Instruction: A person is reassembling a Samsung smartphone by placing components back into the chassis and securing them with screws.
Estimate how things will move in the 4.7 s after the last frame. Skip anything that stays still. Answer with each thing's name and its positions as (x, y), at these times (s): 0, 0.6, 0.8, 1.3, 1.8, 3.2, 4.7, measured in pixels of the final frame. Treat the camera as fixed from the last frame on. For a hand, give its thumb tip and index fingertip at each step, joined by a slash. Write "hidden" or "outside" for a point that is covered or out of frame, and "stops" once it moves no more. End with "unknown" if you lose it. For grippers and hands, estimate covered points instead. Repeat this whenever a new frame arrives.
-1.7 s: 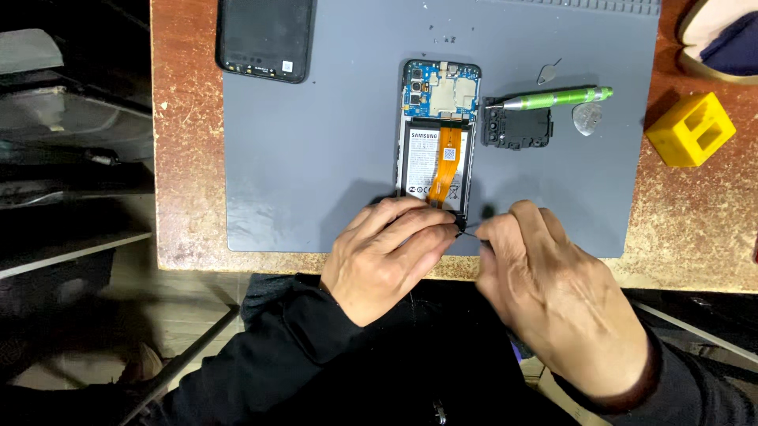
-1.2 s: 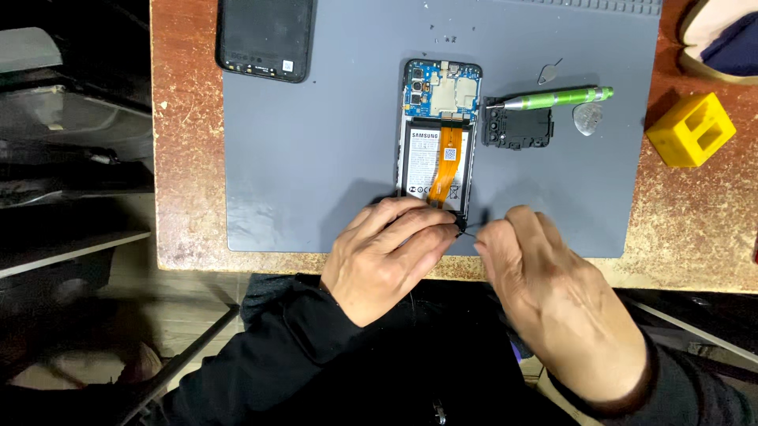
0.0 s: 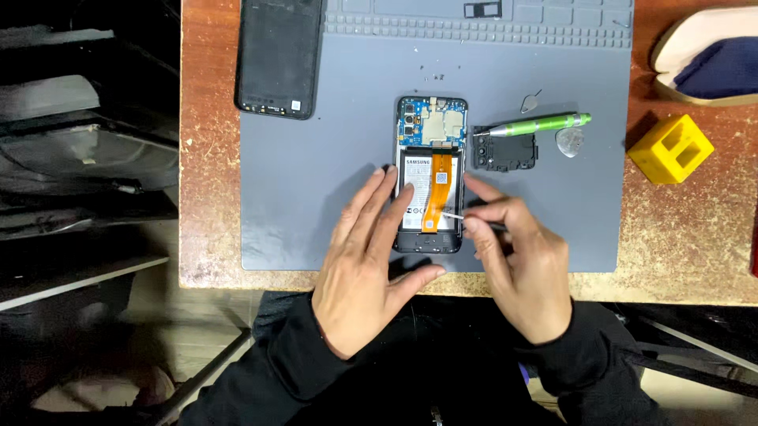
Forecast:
small black screwdriver: (483, 222) (495, 224) (515, 209) (522, 210) (521, 209) (515, 210) hidden
green precision screwdriver: (535, 124) (535, 124) (535, 124) (535, 124) (535, 124) (543, 96) (547, 93)
black plastic motherboard cover: (505, 150) (505, 150) (505, 150) (505, 150) (505, 150) (505, 150) (451, 141)
open Samsung phone chassis: (430, 175) (432, 195) stops
left hand: (442, 268)/(409, 185) (423, 248)/(397, 188) (401, 188)/(390, 162) (418, 96)/(414, 92) (402, 76)/(402, 92) (389, 105)/(396, 101) (427, 170)/(425, 121)
right hand: (472, 221)/(478, 223) (488, 224)/(492, 222) (504, 215)/(505, 205) (505, 204)/(513, 195) (503, 200)/(511, 191) (532, 97)/(545, 81) (456, 131)/(459, 150)

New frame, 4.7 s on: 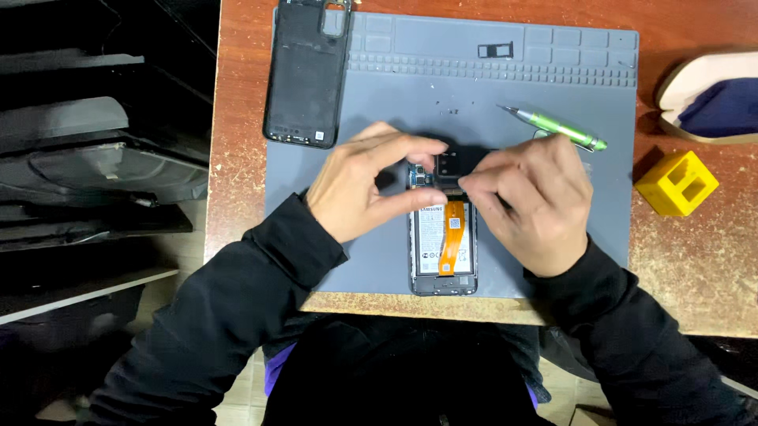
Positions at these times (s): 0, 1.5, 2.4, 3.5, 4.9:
black plastic motherboard cover: (462, 168) (439, 170) (443, 171) stops
left hand: (441, 197)/(439, 152) (408, 158)/(400, 143) (425, 188)/(419, 152) (428, 182)/(427, 155) (435, 183)/(431, 156)
right hand: (469, 162)/(472, 180) (449, 198)/(450, 169) (458, 186)/(463, 171) (456, 185)/(465, 160) (460, 179)/(472, 169)

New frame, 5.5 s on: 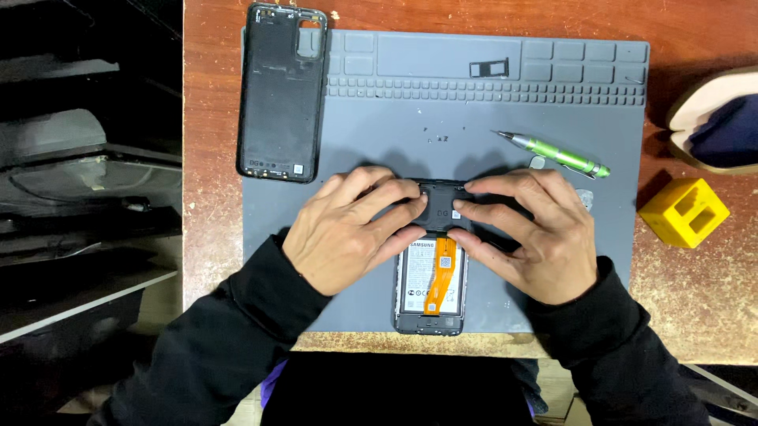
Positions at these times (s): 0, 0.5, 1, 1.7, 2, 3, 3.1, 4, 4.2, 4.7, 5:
left hand: (422, 223)/(417, 203) (424, 230)/(417, 201) (396, 189)/(398, 185) (415, 210)/(403, 184) (417, 212)/(405, 181) (418, 211)/(403, 179) (422, 225)/(417, 195) (419, 240)/(421, 212) (408, 243)/(421, 213) (434, 251)/(436, 206) (442, 258)/(438, 209)
right hand: (450, 223)/(462, 208) (450, 229)/(464, 211) (453, 227)/(462, 209) (450, 225)/(456, 206) (452, 225)/(456, 201) (449, 225)/(457, 196) (449, 228)/(457, 197) (457, 224)/(463, 191) stops

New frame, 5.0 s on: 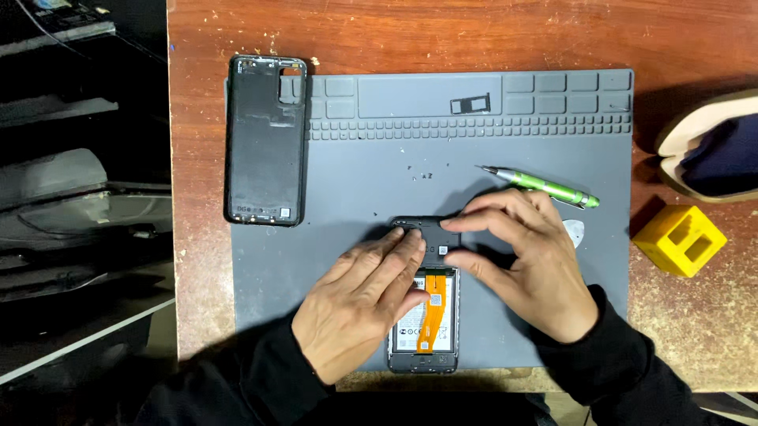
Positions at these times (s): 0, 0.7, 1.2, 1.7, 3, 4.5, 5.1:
small black screwdriver: hidden hidden hidden hidden hidden (505, 301) (494, 225)
left hand: (431, 295)/(423, 247) (447, 304)/(422, 250) (448, 314)/(422, 246) (429, 331)/(423, 255) (402, 316)/(409, 263) (451, 328)/(441, 262) (447, 333)/(437, 264)
right hand: (445, 262)/(446, 226) (454, 228)/(449, 219) (445, 223)/(451, 225) (449, 221)/(454, 225) (441, 260)/(448, 219) (515, 316)/(528, 298) (503, 221)/(531, 212)

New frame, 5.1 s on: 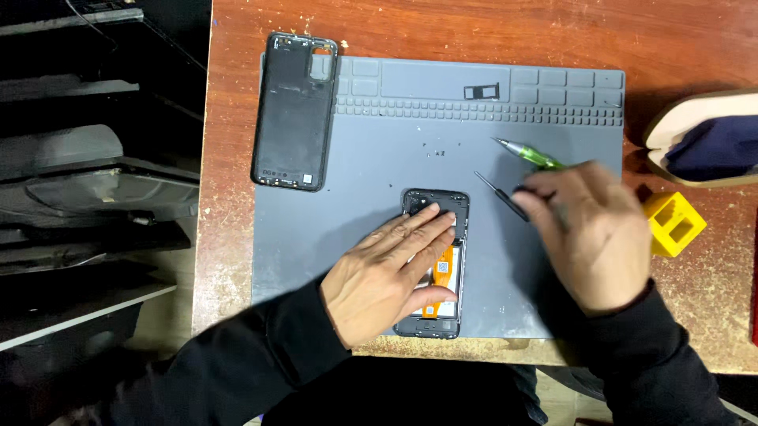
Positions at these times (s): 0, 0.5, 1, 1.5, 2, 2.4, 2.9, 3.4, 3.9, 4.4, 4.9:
small black screwdriver: (503, 196) (492, 179) stops
green precision screwdriver: (542, 160) (523, 161) (457, 186) (451, 182) (530, 195) (540, 202) (538, 206) stops
tiny black screw: (391, 186) (391, 186) (391, 186) (392, 184) (461, 184) (467, 193) (466, 204) stops
left hand: (455, 298)/(450, 231) (466, 302)/(463, 230) (466, 297)/(460, 231) (466, 296)/(461, 231) (466, 291)/(464, 231) (467, 286)/(465, 230) stops
right hand: (510, 199)/(535, 191) (530, 163)/(548, 150) (455, 192)/(445, 178) (450, 188)/(440, 175) (522, 201)/(527, 185) (535, 199)/(534, 192) (530, 197)/(530, 199) (529, 197)/(529, 198) (530, 196)/(529, 198) (530, 197)/(530, 198) (531, 206)/(533, 199)

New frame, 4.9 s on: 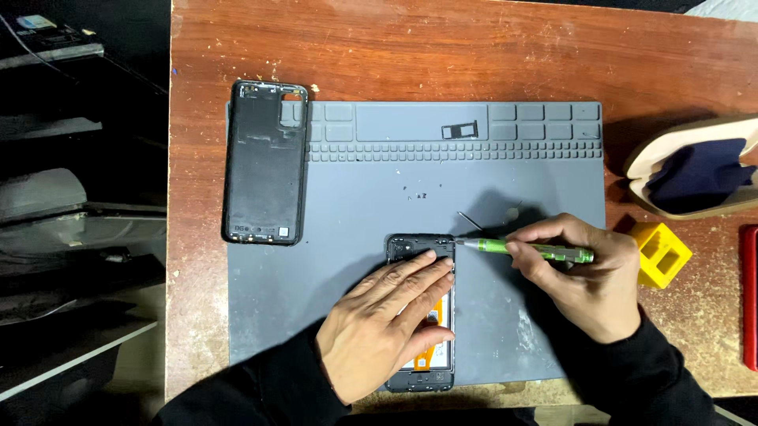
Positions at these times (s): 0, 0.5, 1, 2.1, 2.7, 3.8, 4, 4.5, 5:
green precision screwdriver: (526, 250) (513, 253) (475, 246) (464, 243) (483, 240) (479, 238) (478, 237) (482, 239) hidden
right hand: (517, 246)/(519, 238) (498, 259)/(505, 241) (475, 246)/(510, 248) (464, 229)/(514, 243) (452, 232)/(498, 226) (457, 245)/(495, 234) (461, 251)/(482, 222) (480, 249)/(483, 237) (455, 240)/(503, 236)

